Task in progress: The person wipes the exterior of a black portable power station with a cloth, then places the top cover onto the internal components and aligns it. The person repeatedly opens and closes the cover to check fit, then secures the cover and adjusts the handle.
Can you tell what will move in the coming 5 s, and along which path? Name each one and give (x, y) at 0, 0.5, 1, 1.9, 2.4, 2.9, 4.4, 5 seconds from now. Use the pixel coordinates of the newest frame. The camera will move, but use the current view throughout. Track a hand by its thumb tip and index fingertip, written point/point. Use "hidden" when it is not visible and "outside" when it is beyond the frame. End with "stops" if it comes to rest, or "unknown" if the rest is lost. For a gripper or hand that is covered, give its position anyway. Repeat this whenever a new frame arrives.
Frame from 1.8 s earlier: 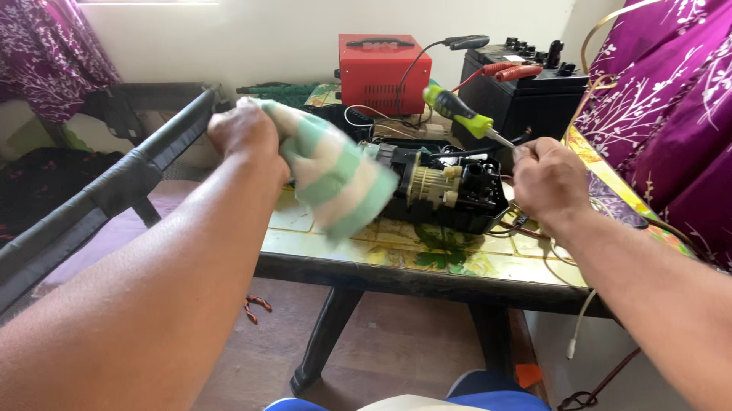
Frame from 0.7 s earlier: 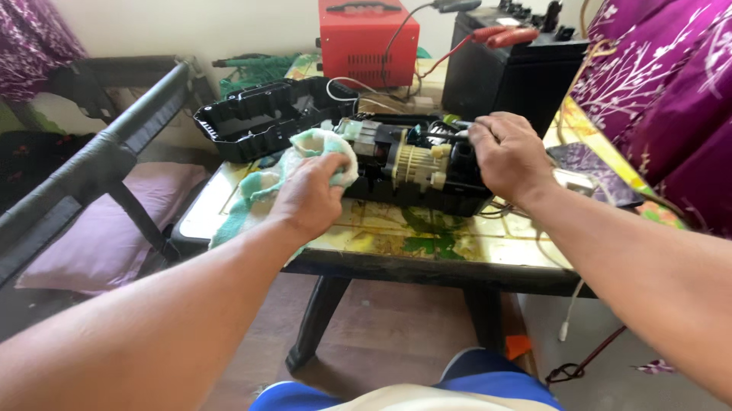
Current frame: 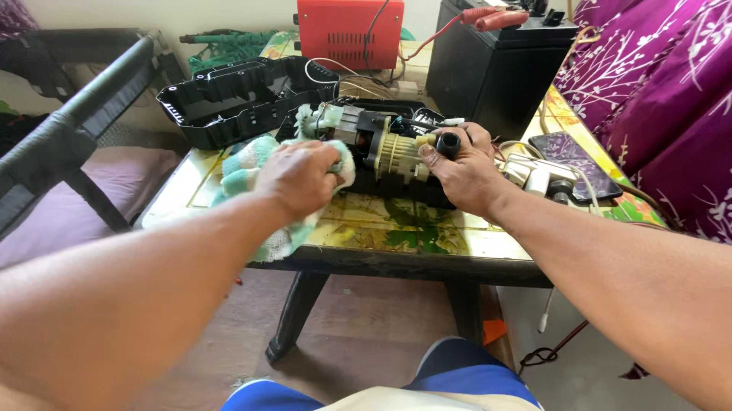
green and white striped cloth: (257, 183) (274, 193) (281, 206) (295, 130) (293, 102) (304, 114) (330, 205) (366, 209)
black housing base with motor: (389, 160) (391, 157) (396, 153) (409, 124) (370, 126) (422, 122) (372, 124) (361, 115)
left hand: (343, 180)/(334, 170) (331, 184)/(333, 178) (354, 167)/(341, 162) (380, 168)/(395, 123) (260, 50)/(258, 56) (387, 124)/(386, 126) (345, 163)/(350, 97) (386, 173)/(388, 109)
right hand: (428, 156)/(433, 141) (425, 159)/(435, 141) (429, 177)/(452, 119) (417, 160)/(433, 97) (415, 148)/(434, 91) (417, 142)/(432, 91) (412, 144)/(430, 93) (416, 137)/(426, 97)

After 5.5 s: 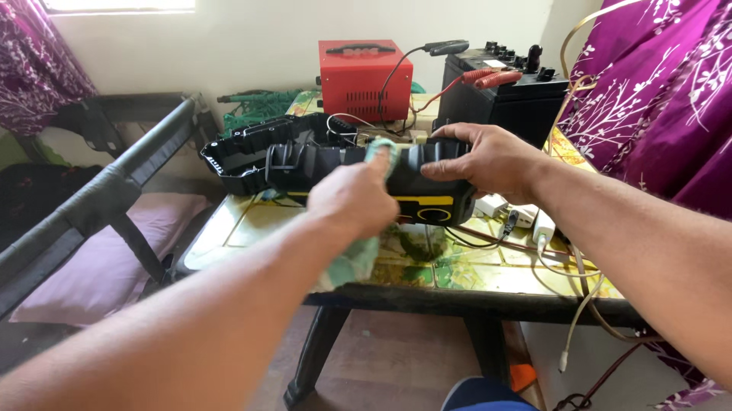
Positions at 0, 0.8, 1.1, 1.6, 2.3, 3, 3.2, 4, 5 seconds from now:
green and white striped cloth: (355, 249) (353, 267) (353, 256) (347, 249) (316, 259) (320, 260) (325, 258) (345, 242) (366, 250)
black housing base with motor: (383, 180) (375, 180) (380, 174) (378, 176) (366, 175) (370, 172) (371, 169) (373, 170) (376, 162)
left hand: (380, 199)/(383, 143) (361, 215)/(371, 157) (374, 202)/(378, 139) (386, 201)/(389, 141) (329, 196)/(328, 137) (318, 189)/(305, 131) (337, 190)/(331, 130) (340, 142)/(333, 138) (385, 179)/(382, 185)

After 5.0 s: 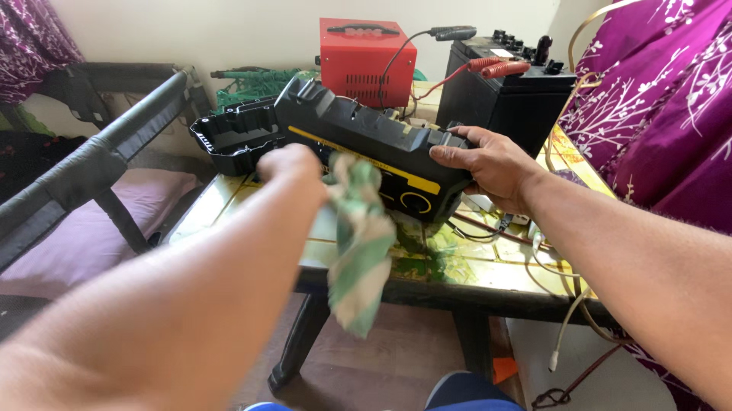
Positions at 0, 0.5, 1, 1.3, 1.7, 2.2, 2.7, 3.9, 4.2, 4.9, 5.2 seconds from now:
green and white striped cloth: (360, 240) (334, 292) (345, 194) (377, 203) (395, 206) (313, 113) (272, 176) (230, 111) (286, 130) (297, 157) (296, 151)
black housing base with motor: (375, 151) (369, 156) (380, 158) (376, 150) (377, 145) (374, 173) (365, 173) (369, 201) stops
left hand: (383, 168)/(380, 175) (359, 242)/(335, 209) (366, 163)/(356, 143) (391, 173)/(386, 157) (394, 175)/(393, 164) (305, 109)/(307, 106) (261, 132)/(256, 123) (206, 85)/(183, 71) (289, 100)/(256, 77) (268, 153)/(253, 161) (289, 154)/(277, 156)
right hand: (436, 151)/(439, 138) (434, 151)/(439, 135) (437, 154)/(440, 139) (434, 152)/(441, 136) (435, 149)/(440, 134) (423, 179)/(432, 149) (421, 210)/(434, 154) (424, 227)/(439, 199) stops

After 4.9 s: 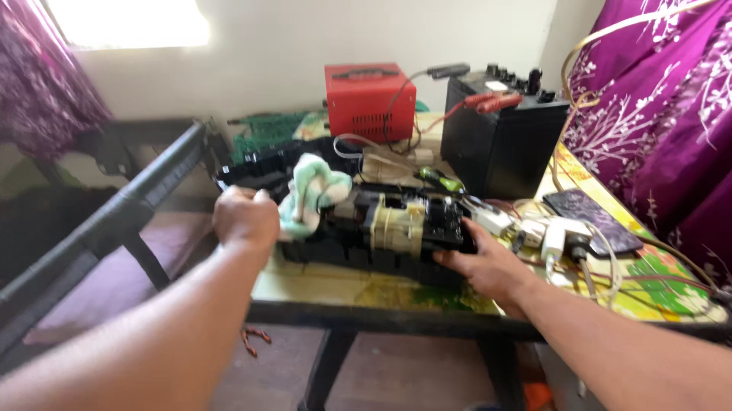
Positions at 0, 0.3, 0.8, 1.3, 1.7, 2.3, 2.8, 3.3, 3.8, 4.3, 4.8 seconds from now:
green and white striped cloth: (309, 196) (301, 193) (258, 235) (268, 239) (248, 223) stops
left hand: (283, 194)/(271, 201) (303, 192)/(292, 195) (261, 232)/(235, 230) (290, 220)/(272, 201) (357, 199)/(342, 165) (358, 225)/(348, 180) stops
right hand: (434, 254)/(446, 222) (434, 253)/(448, 221) (438, 252)/(445, 221) (474, 176)/(468, 186) (473, 201)/(466, 199) (456, 191)/(451, 204) (477, 179)/(469, 182) (447, 186)/(440, 193) (481, 149)/(451, 172) (491, 170)/(471, 183) (456, 184)/(461, 193)

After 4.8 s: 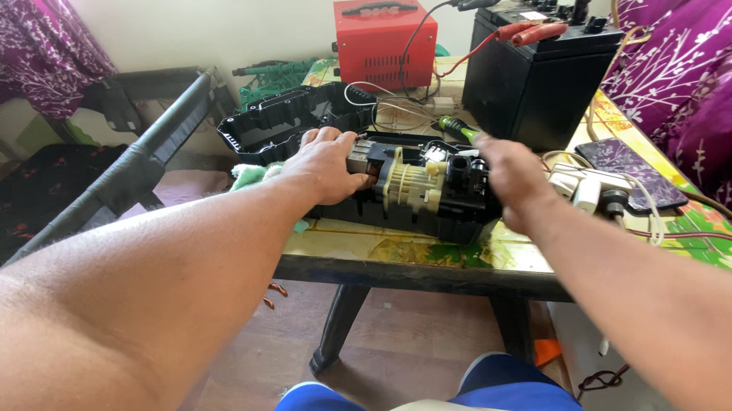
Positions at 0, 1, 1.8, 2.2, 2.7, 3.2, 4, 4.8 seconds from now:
black housing base with motor: (398, 188) (388, 190) (385, 187) stops
left hand: (367, 185)/(352, 139) (352, 158)/(324, 115) (259, 173)/(256, 165) (256, 142)/(253, 133) (261, 174)/(258, 161) (298, 167)/(282, 155) (304, 178)/(288, 163) (305, 178)/(288, 162)
right hand: (478, 137)/(481, 148) (435, 173)/(431, 165) (436, 169)/(431, 160) (438, 171)/(433, 161) (438, 172)/(433, 163) (438, 171)/(432, 163) (438, 170)/(439, 176) (438, 172)/(437, 176)

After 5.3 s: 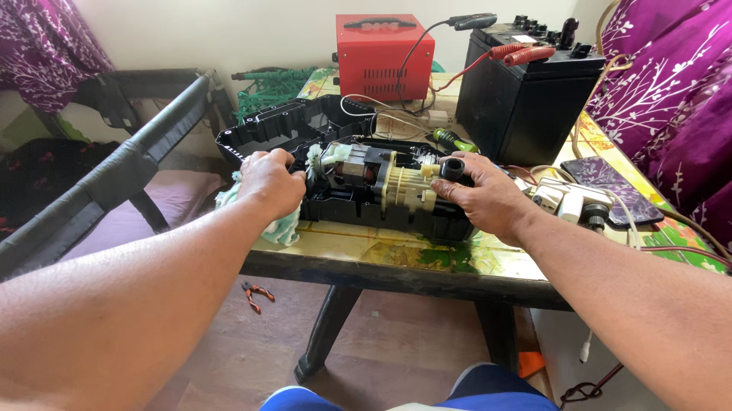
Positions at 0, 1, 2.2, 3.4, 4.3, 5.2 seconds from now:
black plastic top cover: (293, 128) (293, 128) (293, 128) (293, 128) (286, 115) (266, 84)
left hand: (303, 177)/(289, 162) (337, 156)/(332, 157) (312, 143)/(313, 147) (274, 193)/(261, 189) (262, 144)/(249, 120) (236, 136)/(228, 123)
right hand: (434, 181)/(432, 184) (432, 183)/(430, 183) (410, 161)/(417, 150) (443, 168)/(446, 170) (441, 175)/(444, 181) (440, 179)/(444, 176)

